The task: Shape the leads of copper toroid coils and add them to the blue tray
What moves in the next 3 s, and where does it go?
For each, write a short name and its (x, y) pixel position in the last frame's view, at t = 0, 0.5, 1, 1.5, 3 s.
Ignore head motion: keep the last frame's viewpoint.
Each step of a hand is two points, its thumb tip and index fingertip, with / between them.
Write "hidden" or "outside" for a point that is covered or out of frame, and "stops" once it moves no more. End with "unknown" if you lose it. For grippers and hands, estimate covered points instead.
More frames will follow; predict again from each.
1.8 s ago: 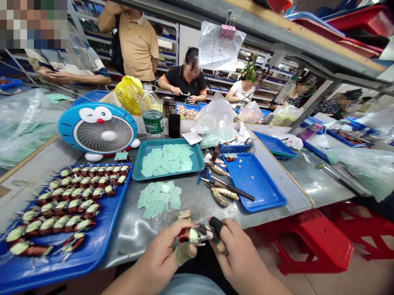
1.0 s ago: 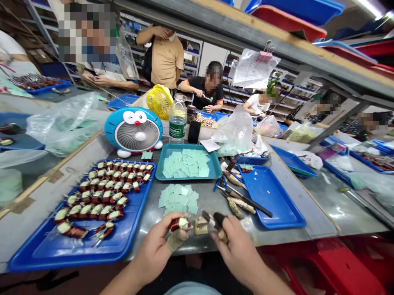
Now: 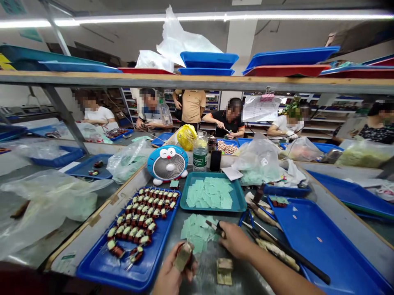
copper toroid coil: (187, 257) (215, 244) (210, 240) (224, 267) (234, 279)
pliers with tape-wrapped handles: (217, 229) (241, 260) (256, 268) (268, 282) (279, 289)
small green base plate: hidden hidden (241, 262) (248, 275) (253, 281)
left hand: (187, 245)/(193, 248) (216, 247)/(223, 240) (213, 240)/(214, 228) (235, 277)/(231, 259) (248, 291)/(248, 271)
right hand: (223, 240)/(222, 235) (231, 251)/(226, 249) (243, 263)/(237, 250) (248, 284)/(246, 263) (256, 291)/(248, 279)

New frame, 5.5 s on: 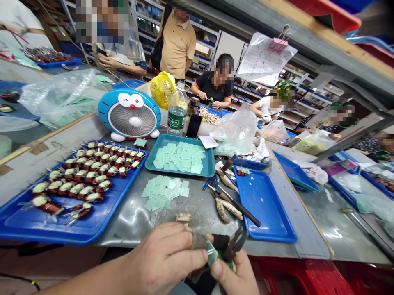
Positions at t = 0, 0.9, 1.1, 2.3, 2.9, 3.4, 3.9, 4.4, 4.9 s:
copper toroid coil: (198, 250) (188, 247) (183, 230) (180, 217) (183, 216) (190, 234) (195, 238) (199, 245) (193, 239)
pliers with tape-wrapped handles: hidden (220, 253) (215, 240) (188, 225) (216, 224) (217, 235) (221, 242) (225, 246) (225, 262)
small green base plate: (211, 253) (202, 248) (197, 231) hidden (195, 214) (202, 231) (206, 238) (209, 242) (205, 249)
left hand: (197, 264)/(215, 265) (188, 261)/(200, 255) (191, 239)/(195, 225) (181, 206)/(184, 189) (191, 222)/(195, 204) (193, 247)/(200, 229) (195, 251)/(205, 236) (201, 258)/(208, 245) (202, 237)/(200, 246)

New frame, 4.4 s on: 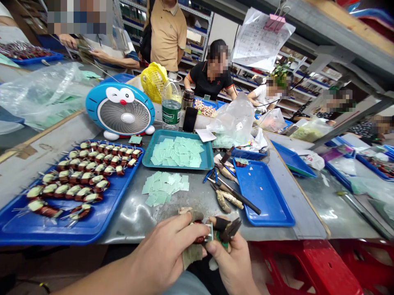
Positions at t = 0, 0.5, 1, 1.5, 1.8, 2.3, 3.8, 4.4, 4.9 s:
copper toroid coil: (201, 237) (195, 231) (194, 236) (193, 240) (194, 234) (197, 234) (191, 234) (190, 237) (191, 224)
pliers with tape-wrapped handles: (227, 235) (226, 250) (224, 261) (218, 262) (227, 252) (226, 251) (210, 255) (210, 253) (211, 228)
small green base plate: (211, 234) (206, 241) (204, 248) (201, 250) (206, 244) (208, 239) (199, 247) (198, 245) (199, 227)
left hand: (203, 250)/(209, 236) (202, 230)/(202, 238) (201, 236)/(200, 243) (201, 239)/(198, 239) (202, 233)/(199, 239) (203, 236)/(203, 239) (200, 234)/(196, 252) (193, 235)/(193, 248) (193, 220)/(192, 233)
right hand: (207, 244)/(209, 224) (204, 252)/(208, 229) (203, 260)/(206, 237) (206, 260)/(203, 237) (202, 256)/(206, 232) (204, 255)/(207, 230) (202, 254)/(200, 233) (197, 251)/(199, 231) (197, 240)/(198, 219)

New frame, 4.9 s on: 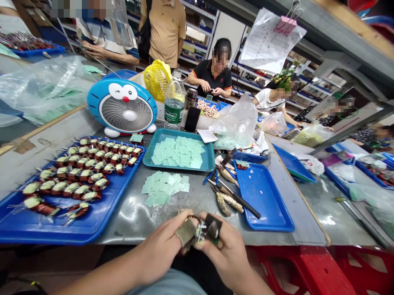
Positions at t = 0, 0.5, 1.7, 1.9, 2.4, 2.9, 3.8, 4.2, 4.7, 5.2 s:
copper toroid coil: (193, 227) (186, 211) (190, 217) (187, 216) (185, 214) (183, 210) (186, 226) (185, 224) (183, 221) (182, 218)
pliers with tape-wrapped handles: (213, 232) hidden (201, 236) (198, 233) (197, 228) (208, 235) (201, 243) (200, 241) (200, 239) (199, 237)
small green base plate: (201, 231) (194, 208) (198, 219) (194, 218) (192, 213) (191, 204) (193, 225) (193, 223) (192, 221) (190, 216)
left hand: (195, 224)/(193, 237) (191, 213)/(191, 217) (194, 215)/(194, 225) (193, 214)/(192, 224) (191, 213)/(189, 221) (188, 217)/(186, 201) (194, 232)/(192, 236) (194, 228)/(191, 237) (188, 221)/(188, 233) (189, 218)/(187, 228)

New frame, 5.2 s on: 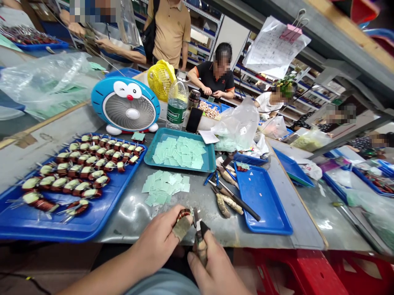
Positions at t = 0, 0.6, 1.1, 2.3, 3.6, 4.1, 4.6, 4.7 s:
copper toroid coil: (184, 217) (181, 212) (173, 195) (198, 227) hidden (173, 204) (179, 207) (177, 208)
pliers with tape-wrapped handles: (199, 237) (207, 225) (209, 240) (224, 240) (216, 219) stops
small green base plate: (192, 216) (186, 204) hidden (200, 216) hidden (172, 197) (177, 199) (175, 200)
blue-handled cutters: (213, 177) (213, 177) (213, 177) (213, 177) (211, 175) (221, 224) (202, 243) (210, 233)
left hand: (191, 217)/(188, 228) (187, 208)/(186, 215) (173, 189)/(182, 198) (194, 236)/(194, 210) unknown
right hand: (192, 255)/(192, 246) (200, 235)/(203, 227) (197, 246)/(200, 237) (202, 238)/(208, 216) (214, 167)/(220, 169) (232, 220)/(221, 219) (200, 262)/(189, 241) (211, 245)/(194, 234)

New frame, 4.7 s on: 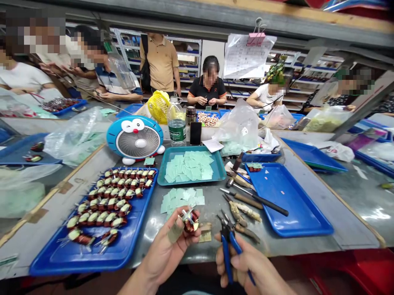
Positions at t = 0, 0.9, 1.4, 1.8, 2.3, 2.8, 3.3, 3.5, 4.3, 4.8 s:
copper toroid coil: (191, 224) (195, 232) (195, 233) (198, 235) (203, 224) (206, 223) (203, 225) (203, 224) (201, 228) (206, 226)
small green base plate: (188, 216) (191, 222) (194, 223) (197, 225) (203, 215) (207, 213) (204, 217) (203, 216) (200, 220) hidden
blue-handled cutters: (229, 244) (210, 238) (211, 232) (210, 233) (218, 230) (225, 220) (223, 225) (217, 225) (224, 193) (224, 193)
left hand: (184, 219)/(192, 210) (187, 228)/(195, 217) (187, 224)/(197, 220) (192, 224)/(200, 223) (197, 221)/(197, 216) (201, 223)/(202, 206) (205, 228)/(203, 213) (202, 226)/(201, 212) unknown
right hand: (232, 257)/(215, 247) (215, 241)/(213, 237) (218, 234)/(219, 231) (218, 232)/(221, 232) (208, 230)/(209, 218) (212, 222)/(213, 216) (208, 229)/(211, 220) (207, 228)/(210, 224) (209, 234)/(206, 210) (207, 229)/(207, 225)

